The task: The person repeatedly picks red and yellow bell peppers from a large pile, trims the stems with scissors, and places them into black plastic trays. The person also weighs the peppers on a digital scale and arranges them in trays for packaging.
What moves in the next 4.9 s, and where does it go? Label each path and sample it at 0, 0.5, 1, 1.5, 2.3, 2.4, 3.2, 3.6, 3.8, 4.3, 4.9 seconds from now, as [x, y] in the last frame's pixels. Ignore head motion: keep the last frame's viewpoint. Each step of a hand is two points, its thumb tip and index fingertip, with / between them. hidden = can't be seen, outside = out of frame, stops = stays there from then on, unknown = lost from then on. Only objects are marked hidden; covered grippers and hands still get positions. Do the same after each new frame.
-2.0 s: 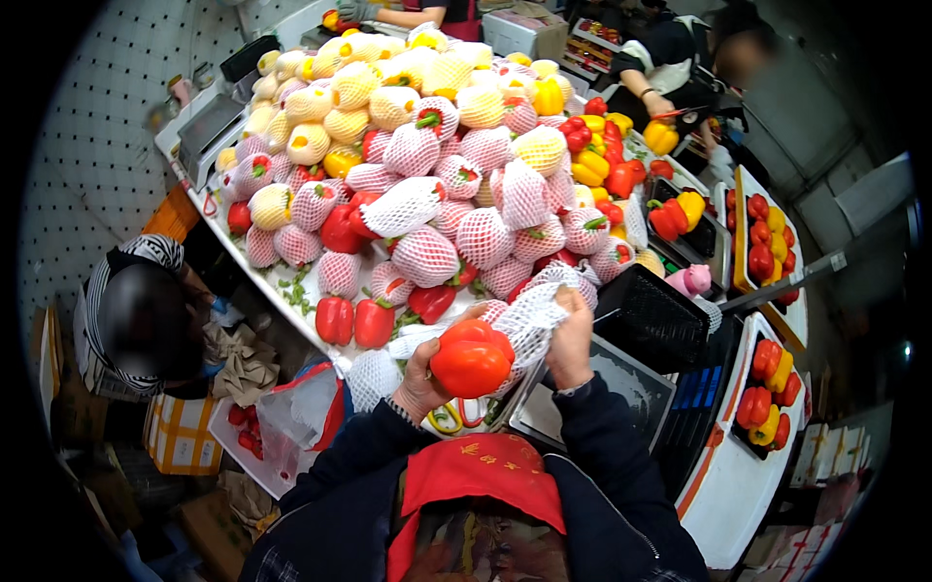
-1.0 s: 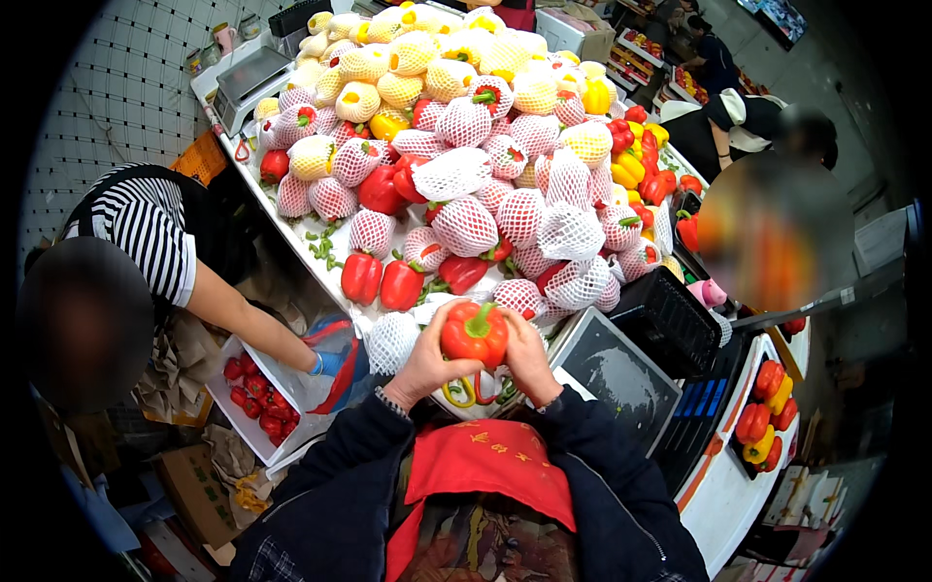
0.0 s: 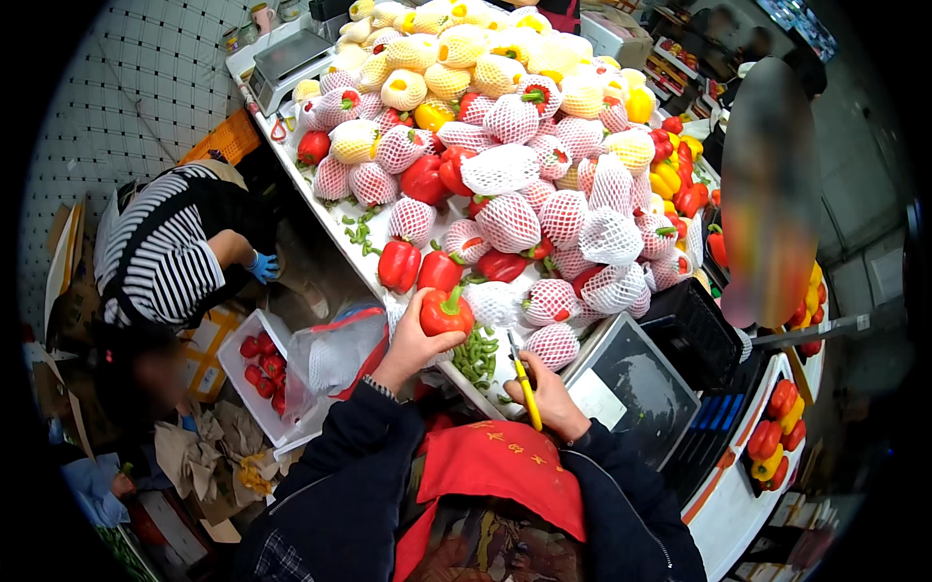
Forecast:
orange-red bell pepper: [446, 314] [451, 318] [459, 325] [454, 332] [647, 365] [644, 372] [648, 365] stops
red bell pepper: [399, 265] [399, 265] [399, 265] [399, 265] [398, 260] [400, 260] [489, 327] [458, 333] [440, 326] stops
scissors with yellow and red handles: [521, 375] [517, 376] [510, 375] [499, 355] [505, 358] [505, 358] [505, 358] [497, 357] [494, 357] [500, 362] [498, 388]
left hand: [463, 336]/[437, 291] [450, 327]/[451, 292] [466, 355]/[457, 294] [440, 312]/[455, 304] [414, 271]/[380, 244] [415, 268]/[380, 243] [483, 349]/[489, 297] [434, 301]/[470, 309] [406, 293]/[451, 301] [438, 306]/[443, 292] [453, 329]/[452, 298]
right hand: [504, 383]/[513, 360] [501, 399]/[516, 365] [495, 400]/[510, 364] [494, 371]/[508, 355] [629, 377]/[669, 360] [626, 393]/[665, 371] [482, 344]/[511, 295] [497, 361]/[508, 342] [482, 372]/[500, 345] [486, 380]/[518, 346] [479, 397]/[492, 371]

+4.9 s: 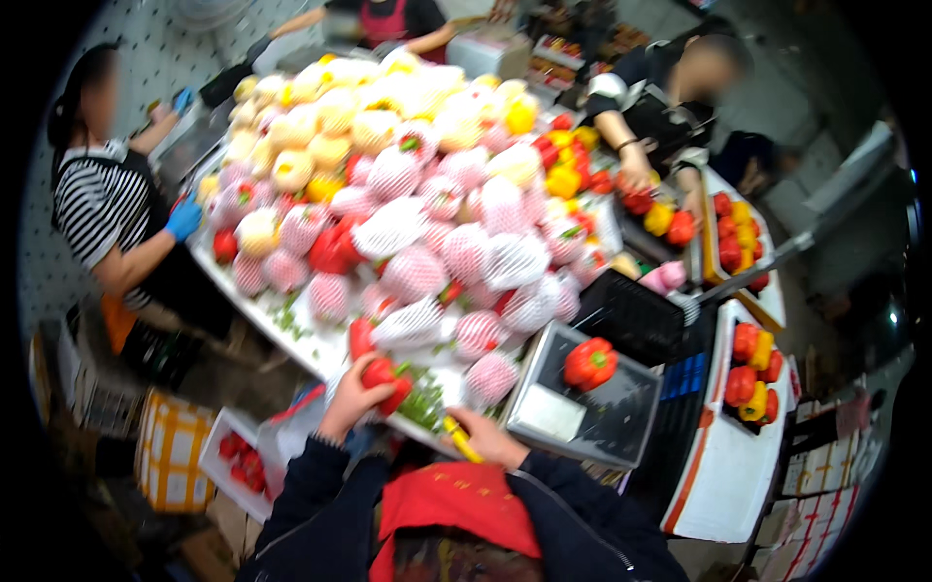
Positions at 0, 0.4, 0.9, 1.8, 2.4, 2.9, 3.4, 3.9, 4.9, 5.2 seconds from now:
red bell pepper: [384, 384] [396, 393] [400, 389] [520, 418] [532, 423] [530, 427] [533, 437] [551, 426] [623, 410] [628, 414]
scissors with yellow and red handles: [453, 429] [445, 423] [448, 399] hidden hidden hidden [447, 396] stops
left hand: [395, 388]/[387, 358] [404, 389]/[399, 369] [387, 362]/[400, 359] [519, 381]/[534, 388] [533, 381]/[547, 392] [520, 377]/[537, 396] [522, 392]/[539, 405] [530, 389]/[552, 396] [569, 231]/[579, 187] [588, 124]/[592, 90]
right hand: [442, 441]/[447, 413] [434, 434]/[440, 409] [433, 413]/[447, 384] [515, 445]/[544, 383] [531, 451]/[546, 407] [554, 434]/[558, 411] [563, 432]/[557, 416] [557, 456]/[582, 414] [623, 427]/[645, 393] [629, 424]/[649, 401]

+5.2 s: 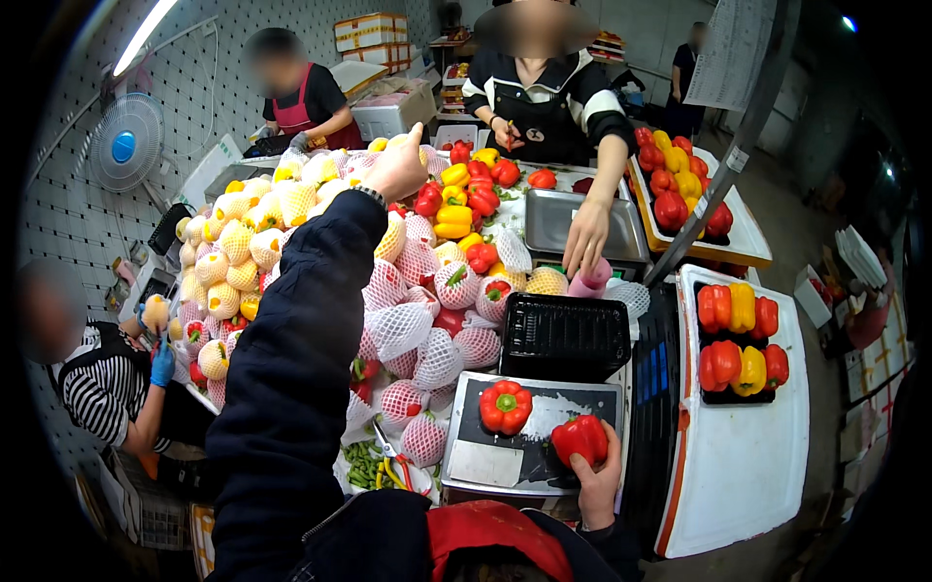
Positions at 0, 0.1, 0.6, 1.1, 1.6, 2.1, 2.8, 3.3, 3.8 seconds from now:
orange-red bell pepper: [505, 407] [505, 407] [505, 407] [505, 407] [505, 407] [505, 407] [503, 425] [437, 445] [347, 515]
red bell pepper: [580, 441] [582, 441] [577, 440] [570, 433] [566, 416] [565, 414] [560, 418] stops
left hand: [420, 166]/[417, 128] [426, 160]/[421, 124] [418, 156]/[417, 120] [402, 165]/[403, 139] [347, 223]/[355, 197] [367, 309]/[364, 295] [509, 451]/[496, 389] [455, 471]/[425, 412] [354, 521]/[334, 500]
right hand: [573, 456]/[601, 422] [574, 454]/[604, 422] [568, 451]/[597, 419] [561, 445]/[590, 415] [557, 435]/[582, 401] [558, 429]/[583, 398] [536, 446]/[556, 413] [461, 444]/[456, 419] [376, 493]/[369, 485]

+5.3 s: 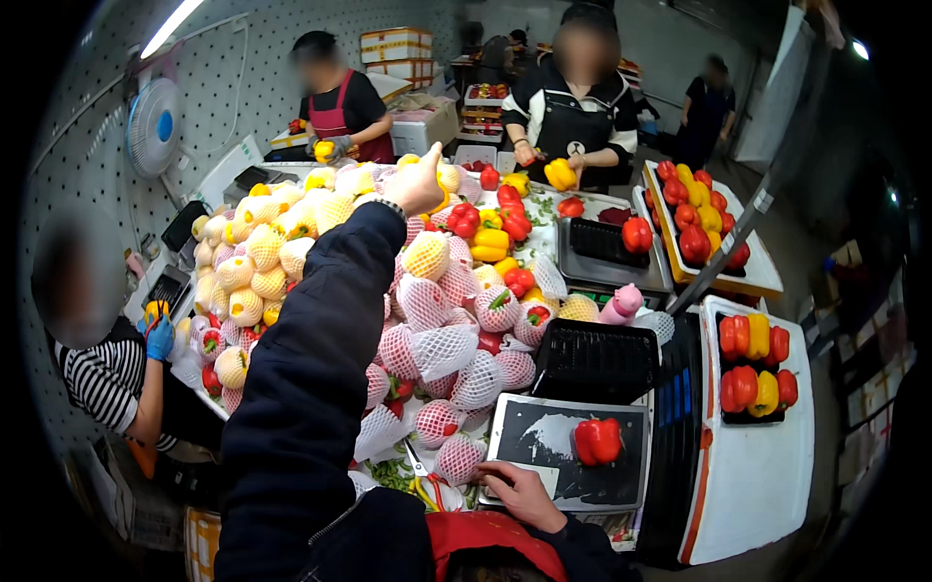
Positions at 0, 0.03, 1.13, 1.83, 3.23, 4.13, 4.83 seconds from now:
large red bell pepper: [370, 387] [370, 387] [370, 387] [370, 387] [370, 387] [366, 367] [417, 427]
white foam net sleeve: [370, 387] [370, 387] [370, 387] [370, 387] [370, 387] [361, 367] [399, 429]
left hand: [433, 188]/[434, 144] [436, 187]/[437, 144] [381, 208]/[389, 165] [308, 356]/[311, 346] [328, 413]/[290, 394] [396, 383]/[359, 341] [389, 411]/[406, 394]
right hand: [485, 478]/[480, 465] [486, 477]/[481, 465] [463, 485]/[459, 473] [450, 486]/[449, 474] [441, 489]/[442, 476] [434, 478]/[432, 470] [420, 440]/[444, 394]

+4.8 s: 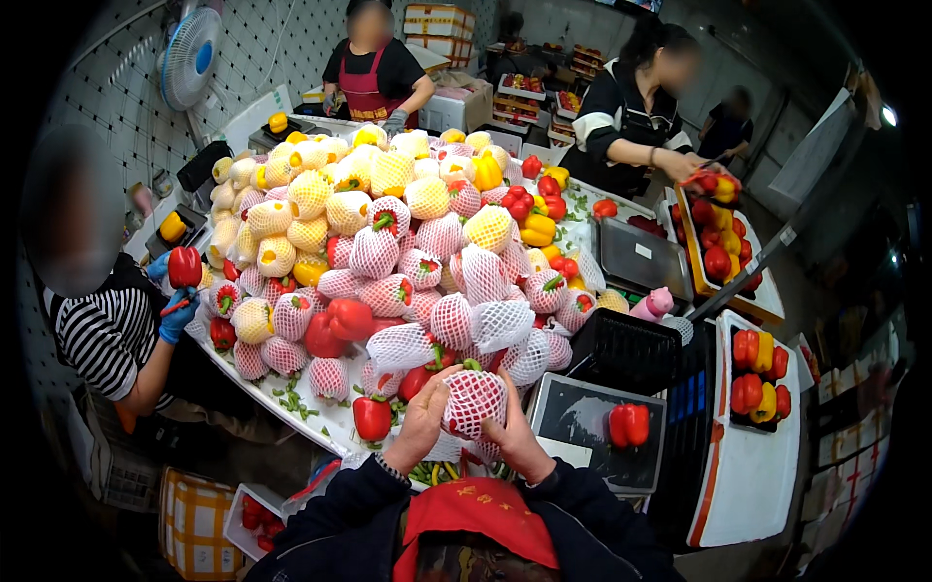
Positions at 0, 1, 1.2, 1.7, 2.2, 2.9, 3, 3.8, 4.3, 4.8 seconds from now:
large red bell pepper: [473, 402] [457, 391] [478, 406] [505, 410] [507, 417] [402, 434] [405, 436] [404, 428] [410, 432] [399, 443]
scissors with yellow and red handles: [449, 470] [449, 470] [449, 470] [449, 470] [449, 470] [447, 466] [447, 466] [498, 459] [480, 474] [468, 481]
white foam net sleeve: [473, 402] [456, 393] [471, 412] [447, 409] [345, 364] stops
left hand: [444, 384]/[459, 367] [437, 393]/[435, 366] [450, 415]/[459, 385] [428, 423]/[439, 407] [414, 414]/[415, 387] [387, 422]/[390, 414] [390, 422]/[393, 414] [384, 415]/[388, 403] [394, 423]/[394, 410] [388, 436]/[384, 420]
right hand: [480, 415]/[496, 370] [484, 415]/[492, 397] [509, 398]/[500, 381] [530, 390]/[506, 380] [528, 395]/[500, 391] [447, 469]/[453, 447] [448, 468]/[456, 445] [480, 465]/[472, 451] [466, 489]/[474, 461] [456, 492]/[463, 464]

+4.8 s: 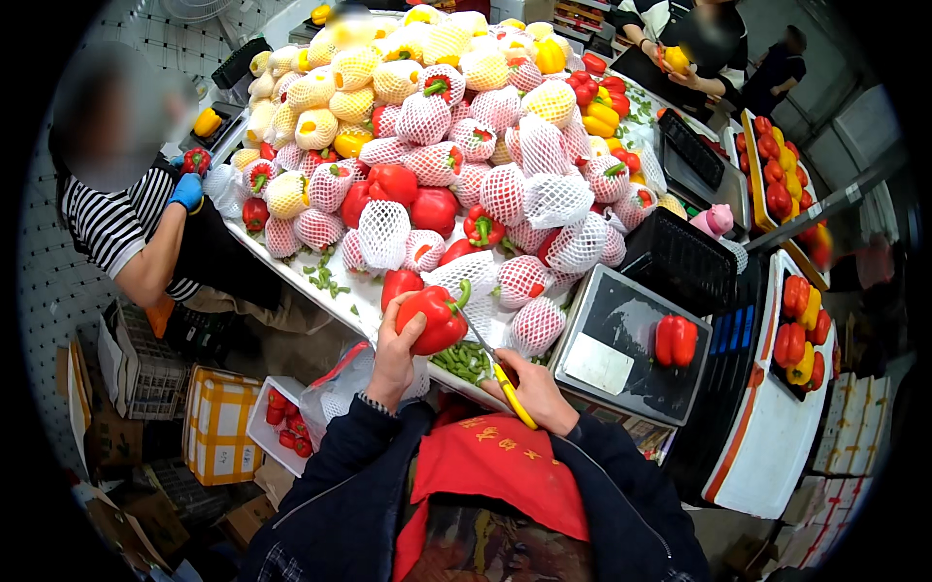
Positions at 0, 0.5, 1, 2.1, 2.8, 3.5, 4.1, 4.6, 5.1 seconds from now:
red bell pepper: [676, 340] [676, 340] [676, 340] [676, 340] [683, 354] [671, 372] [676, 350] [677, 351] [683, 342]
large red bell pepper: [431, 320] [420, 330] [454, 329] [637, 333] stops
scissors with yellow and red handles: [499, 374] [484, 359] stops
left hand: [419, 313]/[418, 295] [410, 313]/[414, 305] [442, 316]/[444, 300] [570, 338]/[569, 332] [624, 364]/[631, 335] [605, 347]/[595, 361] [528, 312]/[534, 314] [494, 275]/[499, 280] [437, 167]/[435, 164]
right hand: [485, 386]/[497, 355] [465, 364]/[486, 356] [496, 341]/[513, 315] [607, 348]/[646, 318] [675, 356]/[703, 335] [661, 389]/[693, 348] [677, 352]/[701, 332] [690, 358]/[702, 343] [684, 335]/[695, 316]

